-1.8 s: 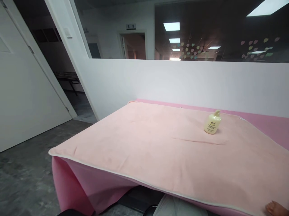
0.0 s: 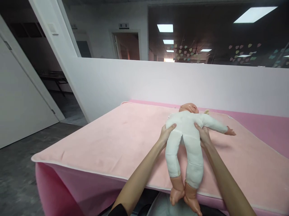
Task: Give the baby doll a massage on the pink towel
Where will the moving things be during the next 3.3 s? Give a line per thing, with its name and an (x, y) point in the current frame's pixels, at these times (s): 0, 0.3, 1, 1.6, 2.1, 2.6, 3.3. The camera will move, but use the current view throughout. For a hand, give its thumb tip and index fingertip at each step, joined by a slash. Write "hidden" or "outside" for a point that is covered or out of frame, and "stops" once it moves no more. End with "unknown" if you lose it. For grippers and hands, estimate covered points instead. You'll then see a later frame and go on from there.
baby doll with white cloth body: (186, 127) (182, 129) (182, 133) stops
left hand: (179, 125)/(177, 124) (175, 125)/(174, 124) (174, 130)/(173, 128) (175, 131)/(170, 126) stops
right hand: (196, 124)/(197, 121) (189, 127)/(189, 126) (189, 130)/(188, 131) stops

